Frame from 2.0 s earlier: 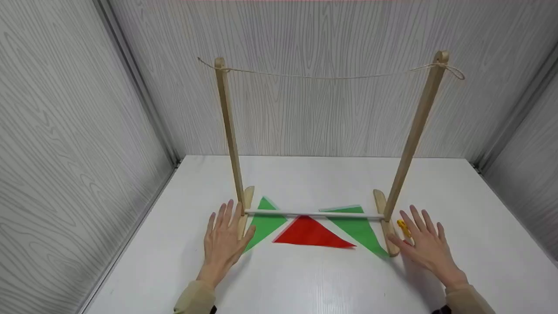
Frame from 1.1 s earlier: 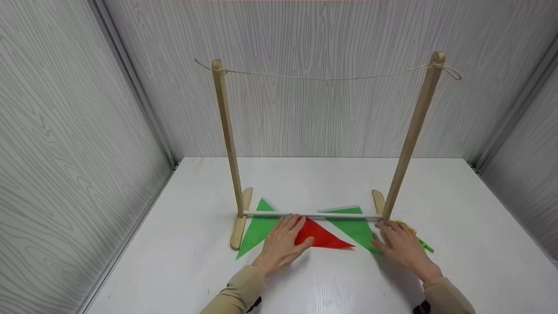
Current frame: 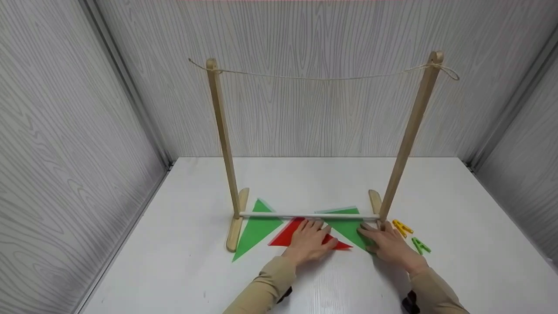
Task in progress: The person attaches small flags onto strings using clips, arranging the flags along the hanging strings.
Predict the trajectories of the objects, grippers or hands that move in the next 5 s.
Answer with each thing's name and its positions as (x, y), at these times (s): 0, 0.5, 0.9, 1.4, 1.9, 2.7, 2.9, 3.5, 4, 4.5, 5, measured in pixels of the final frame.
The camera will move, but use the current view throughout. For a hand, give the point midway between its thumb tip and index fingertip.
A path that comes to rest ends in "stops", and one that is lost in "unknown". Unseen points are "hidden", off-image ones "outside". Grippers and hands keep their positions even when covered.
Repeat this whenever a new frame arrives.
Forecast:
green triangular flag: (349, 226) (349, 226) (349, 228) (351, 229) (353, 230) (354, 232) (354, 235) (356, 241) (357, 240) (358, 238) (353, 229)
left hand: (329, 229) (333, 229) (332, 232) (333, 231) (331, 234) (328, 229) (328, 225) (331, 220) (331, 214) (327, 212) (326, 209)
right hand: (359, 235) (359, 236) (359, 237) (359, 239) (360, 238) (359, 233) (360, 231) (362, 220) (360, 218) (365, 215) (405, 206)

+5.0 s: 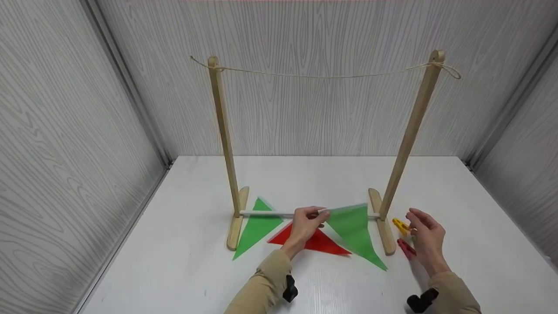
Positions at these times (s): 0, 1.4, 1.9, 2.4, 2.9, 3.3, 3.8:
green triangular flag: (353, 228) (355, 228) (357, 226) (356, 213) (362, 197) (368, 181) (373, 163)
yellow clothespin: (402, 226) (401, 221) (409, 206) (414, 202) (416, 187) (426, 165) (429, 135)
left hand: (326, 208) (326, 210) (328, 208) (329, 196) (334, 178) (338, 162) (341, 143)
right hand: (404, 205) (398, 221) (405, 201) (414, 193) (422, 176) (431, 153) (433, 124)

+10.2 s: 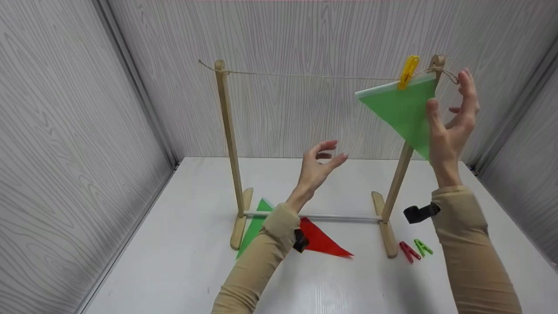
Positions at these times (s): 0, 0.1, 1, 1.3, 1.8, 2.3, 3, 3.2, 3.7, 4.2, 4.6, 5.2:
left hand: (338, 146) (329, 162) (287, 221) (284, 222) (284, 225) (286, 223) (295, 217) (298, 214) stops
right hand: (441, 82) (439, 102) (332, 213) (321, 222) (319, 231) (321, 234) (320, 229) (320, 223) (319, 217) (322, 217) (328, 214) (371, 211)

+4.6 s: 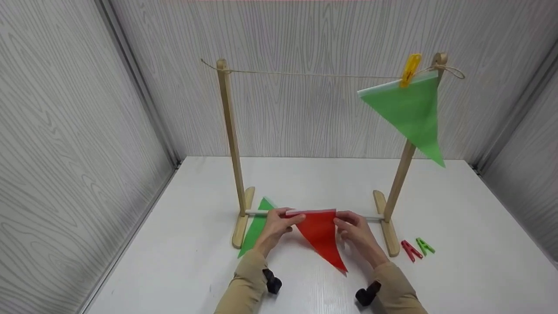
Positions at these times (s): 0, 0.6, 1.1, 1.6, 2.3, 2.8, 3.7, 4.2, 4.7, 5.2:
red triangular flag: (321, 231) (318, 229) (316, 229) (316, 229) (316, 229) (317, 228) (317, 227) (314, 222) (314, 215) (316, 207)
green clothespin: (425, 246) (425, 246) (425, 246) (425, 246) (424, 245) (424, 245) (421, 235) (415, 221) (411, 213) (398, 202)
left hand: (299, 210) (299, 210) (298, 208) (298, 207) (299, 208) (300, 208) (298, 207) (297, 202) (297, 196) (298, 189)
right hand: (330, 213) (373, 210) (403, 215) (423, 229) (423, 239) (422, 239) (418, 230) (415, 215) (414, 205) (402, 193)

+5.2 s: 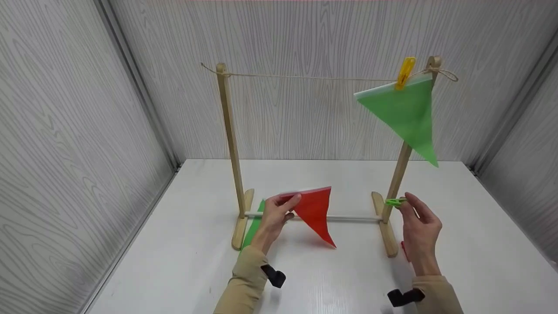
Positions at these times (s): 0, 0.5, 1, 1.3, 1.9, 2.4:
red triangular flag: (315, 208) (316, 196) (317, 183) (316, 175) (319, 158) (318, 136)
green clothespin: (396, 202) (380, 188) (378, 173) (372, 157) (368, 127) (360, 97)
left hand: (297, 191) (297, 181) (296, 169) (296, 161) (297, 140) (297, 116)
right hand: (400, 193) (385, 183) (382, 164) (378, 148) (373, 119) (369, 87)

